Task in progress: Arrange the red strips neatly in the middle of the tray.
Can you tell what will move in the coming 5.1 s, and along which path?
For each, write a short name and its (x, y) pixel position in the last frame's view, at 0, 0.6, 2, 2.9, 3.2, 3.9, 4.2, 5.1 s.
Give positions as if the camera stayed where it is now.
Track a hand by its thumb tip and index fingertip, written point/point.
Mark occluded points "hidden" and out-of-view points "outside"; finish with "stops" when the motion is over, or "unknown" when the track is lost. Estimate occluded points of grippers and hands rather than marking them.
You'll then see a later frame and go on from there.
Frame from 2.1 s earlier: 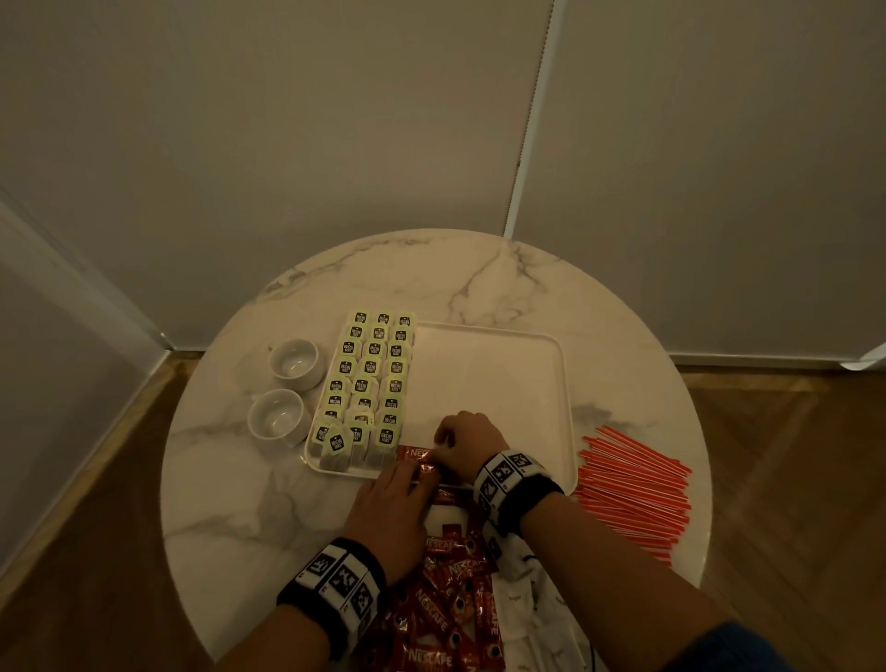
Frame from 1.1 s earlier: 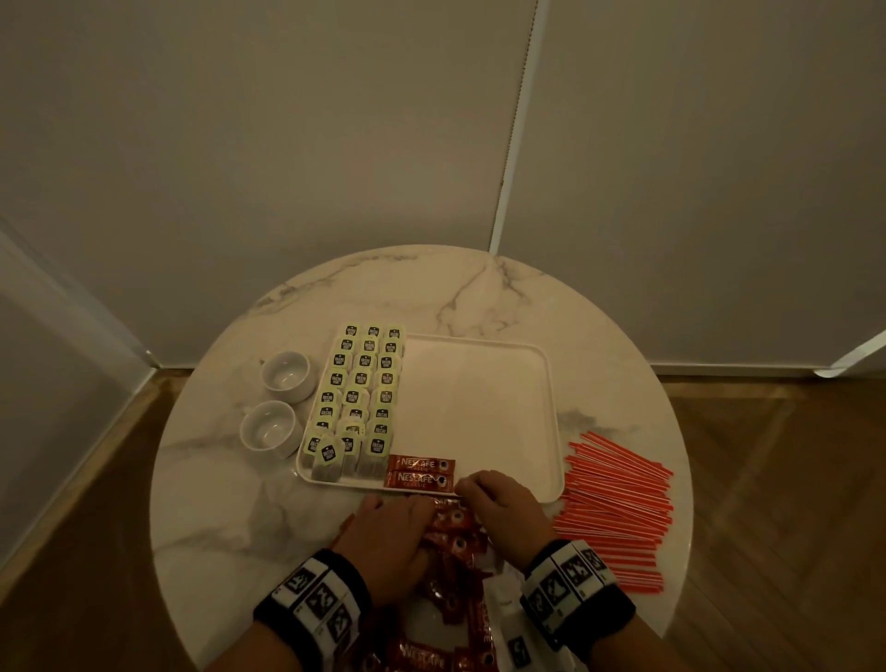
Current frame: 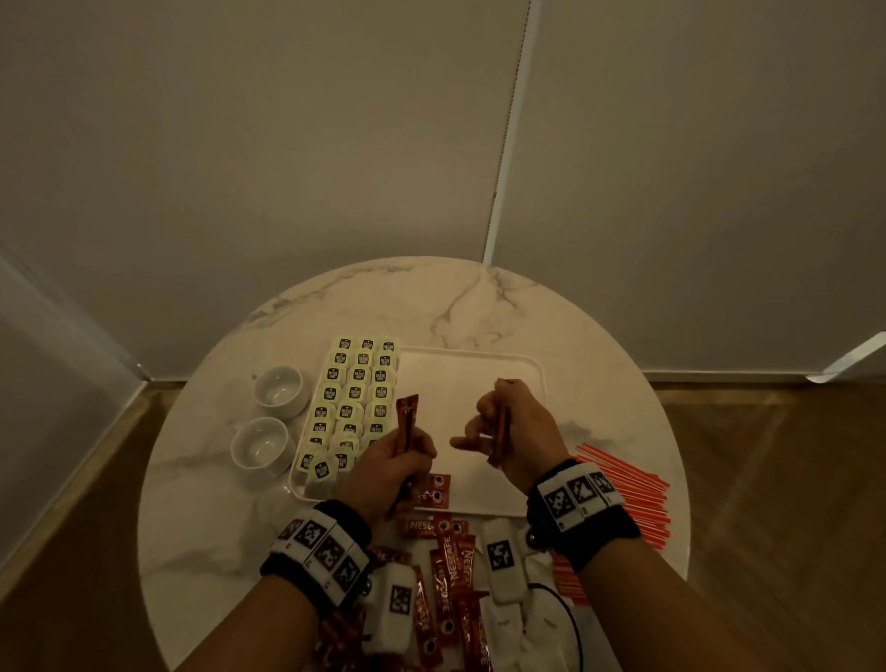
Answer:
red Nescafe sachet: (500, 427) (436, 415) (416, 448) (412, 458) (420, 454) stops
bunch of red Nescafe sachets: (406, 436) (387, 407) hidden hidden hidden (407, 420) (380, 401) (366, 392)
left hand: (428, 462)/(431, 456) (417, 416)/(410, 426) (426, 513)/(429, 478) (422, 516)/(432, 483) (418, 508)/(428, 473) (436, 423)/(450, 433) (411, 404)/(420, 413) (405, 390)/(406, 401)
right hand: (494, 383)/(487, 406) (448, 424)/(442, 416) (415, 453)/(406, 448) (416, 450)/(403, 453) (425, 425)/(412, 425) (443, 387)/(438, 387) (439, 395)/(452, 390) (427, 386)/(419, 393)

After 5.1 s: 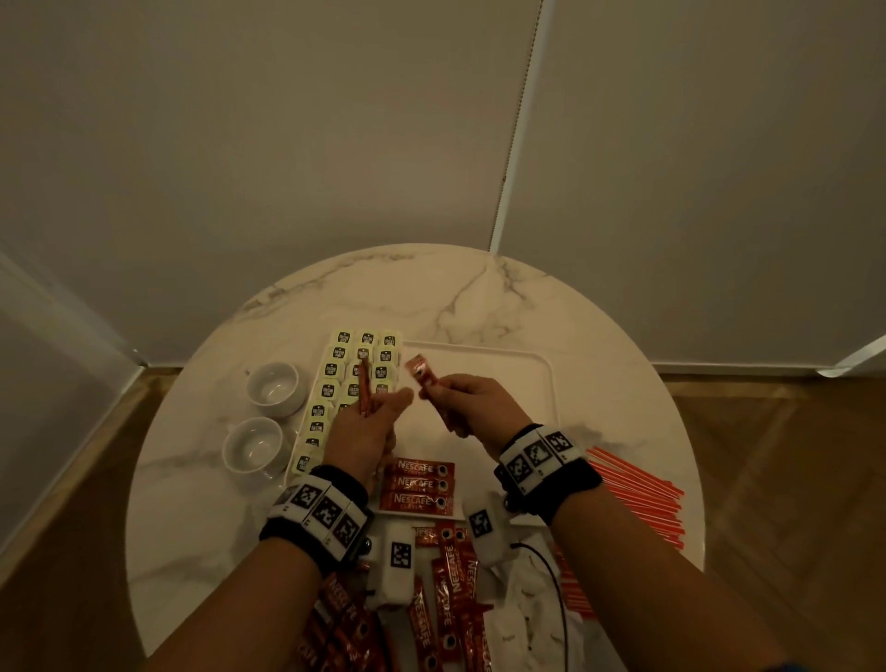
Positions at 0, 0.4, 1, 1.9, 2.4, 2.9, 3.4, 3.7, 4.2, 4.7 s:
red Nescafe sachet: (435, 391) (439, 396) (430, 432) (418, 451) (418, 454) (425, 449) stops
red Nescafe sachet: hidden hidden hidden hidden hidden (414, 424) (450, 379) (441, 375) (426, 399) (431, 379)
bunch of red Nescafe sachets: (365, 395) (382, 410) (384, 414) hidden hidden hidden hidden hidden hidden hidden
left hand: (407, 393)/(408, 404) (417, 419)/(418, 419) (402, 423)/(407, 432) (408, 564)/(421, 514) (419, 515)/(429, 473) (417, 442)/(424, 460) (427, 433)/(431, 438) (416, 366)/(422, 394) (416, 381)/(421, 389) (403, 391)/(407, 397)
right hand: (430, 390)/(422, 396) (444, 386)/(444, 391) (433, 428)/(430, 429) (428, 442)/(420, 441) (430, 444)/(422, 443) (446, 437)/(405, 427) (454, 377)/(448, 375) (438, 396)/(448, 387) (438, 396)/(431, 399) (442, 387)/(438, 386)

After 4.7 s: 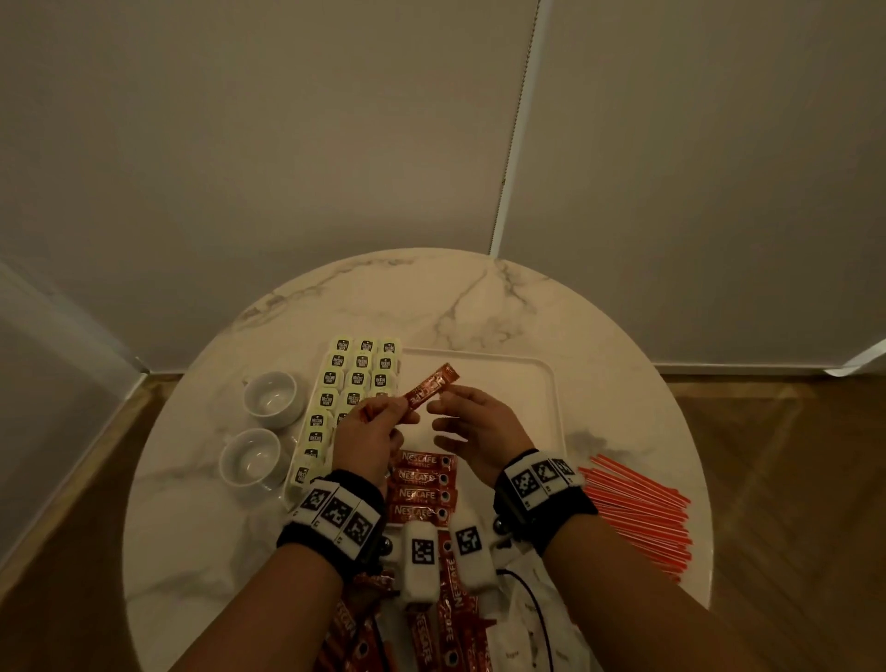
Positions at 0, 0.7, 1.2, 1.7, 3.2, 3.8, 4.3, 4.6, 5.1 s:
red Nescafe sachet: (429, 388) (427, 427) (417, 440) (417, 447) (426, 445) stops
red Nescafe sachet: hidden hidden hidden hidden (447, 422) (445, 422) (435, 394) (425, 421) (423, 427)
left hand: (401, 401)/(405, 407) (432, 491)/(424, 447) (437, 503)/(421, 448) (436, 504)/(421, 446) (424, 431)/(430, 427) (438, 439)/(443, 442) (434, 463)/(439, 471) (433, 505)/(435, 507) (436, 508)/(439, 514)
right hand: (441, 396)/(437, 395) (428, 422)/(418, 420) (423, 428)/(413, 430) (422, 429)/(409, 432) (448, 424)/(445, 396) (456, 388)/(451, 379) (437, 391)/(432, 387) (432, 415)/(423, 413) (430, 421)/(422, 421)

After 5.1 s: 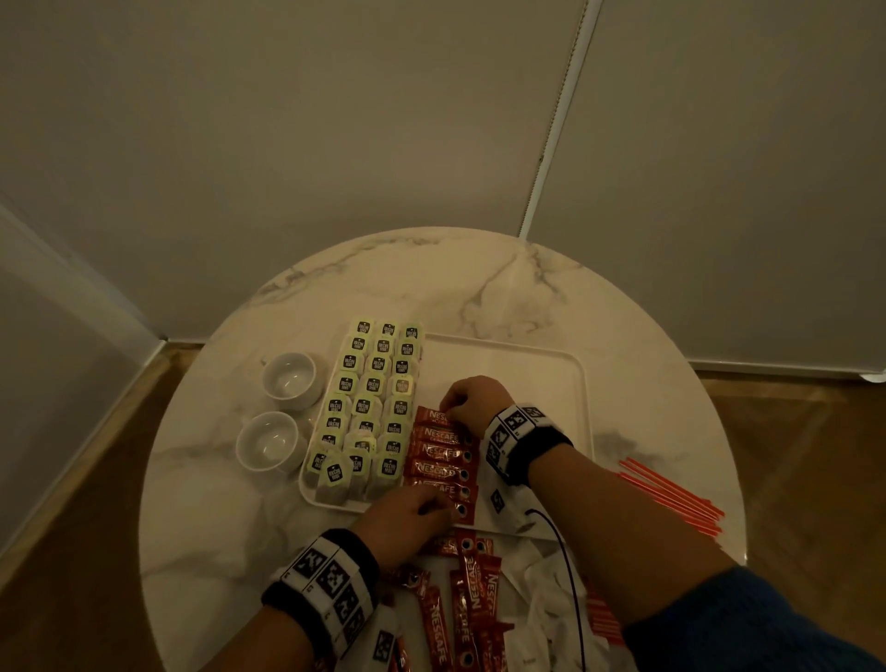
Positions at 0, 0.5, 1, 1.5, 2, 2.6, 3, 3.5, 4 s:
red Nescafe sachet: hidden hidden hidden hidden hidden hidden (442, 491) (473, 439) (473, 388)
bunch of red Nescafe sachets: hidden (464, 596) (461, 603) (449, 582) (446, 540) (427, 540) (425, 539) (445, 491) (432, 485)
left hand: (456, 507)/(459, 512) (450, 516)/(452, 521) (446, 617)/(465, 590) (419, 635)/(441, 600) (464, 552)/(452, 518) (443, 500)/(471, 507) (463, 517)/(474, 471) (466, 456)/(469, 448) (454, 481)/(449, 493)
right hand: (452, 412)/(443, 412) (454, 399)/(451, 396) (468, 565)/(468, 560) (451, 589)/(462, 536) (440, 541)/(453, 513) (405, 548)/(418, 492) (462, 496)/(461, 473) (492, 413)/(489, 410) (474, 387)/(473, 389)

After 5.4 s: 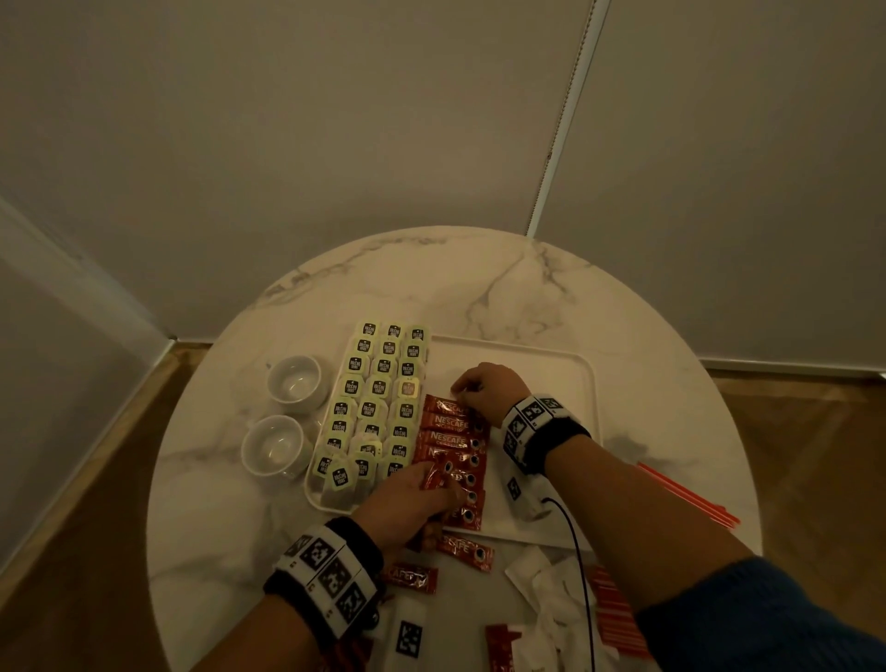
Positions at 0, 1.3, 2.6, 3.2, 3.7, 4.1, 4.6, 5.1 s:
red Nescafe sachet: hidden hidden hidden hidden (445, 430) (467, 395) (484, 360) (459, 378)
bunch of red Nescafe sachets: (435, 488) (419, 409) (405, 428) (406, 430) (430, 451) (439, 426) hidden hidden
left hand: (464, 494)/(460, 489) (444, 407)/(449, 398) (424, 431)/(431, 426) (430, 430)/(437, 429) (450, 413)/(464, 421) (466, 414)/(469, 420) (463, 434)/(465, 443) (457, 443)/(455, 459)
right hand: (460, 392)/(454, 390) (475, 415)/(468, 408) (471, 383)/(460, 384) (467, 380)/(458, 376) (458, 407)/(460, 405) (484, 367)/(478, 391) (486, 349)/(470, 351) (453, 370)/(449, 368)

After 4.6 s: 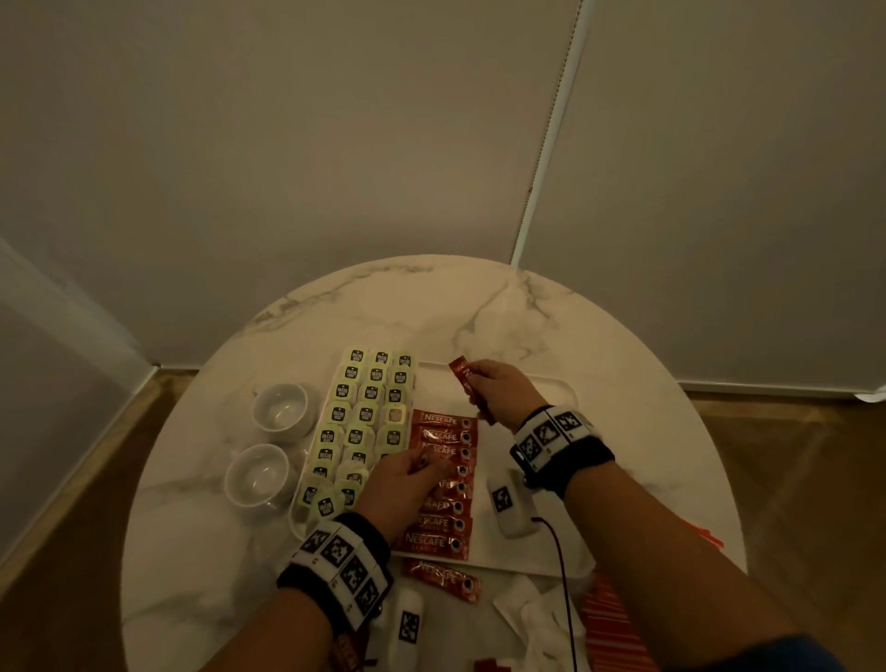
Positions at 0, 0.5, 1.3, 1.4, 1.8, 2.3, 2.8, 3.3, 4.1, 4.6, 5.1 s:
red Nescafe sachet: (471, 387) (446, 404) stops
red Nescafe sachet: hidden hidden hidden hidden hidden (422, 417) (441, 391) (431, 375) (444, 388) stops
left hand: (450, 462)/(452, 471) (444, 470)/(442, 487) (447, 478)/(451, 486) (446, 478)/(451, 485) (433, 471)/(444, 474) (402, 386)/(425, 366) (428, 400)/(429, 399) (458, 404)/(465, 412) (449, 460)/(450, 459) (445, 452)/(446, 433) (449, 488)/(457, 435)
right hand: (472, 375)/(456, 378) (440, 397)/(436, 394) (448, 406)/(447, 404) (448, 407)/(446, 405) (450, 397)/(450, 391) (426, 431)/(423, 418) (462, 386)/(458, 368) (444, 386)/(442, 372) (459, 386)/(445, 384) (477, 381)/(460, 379) (448, 400)/(444, 378)

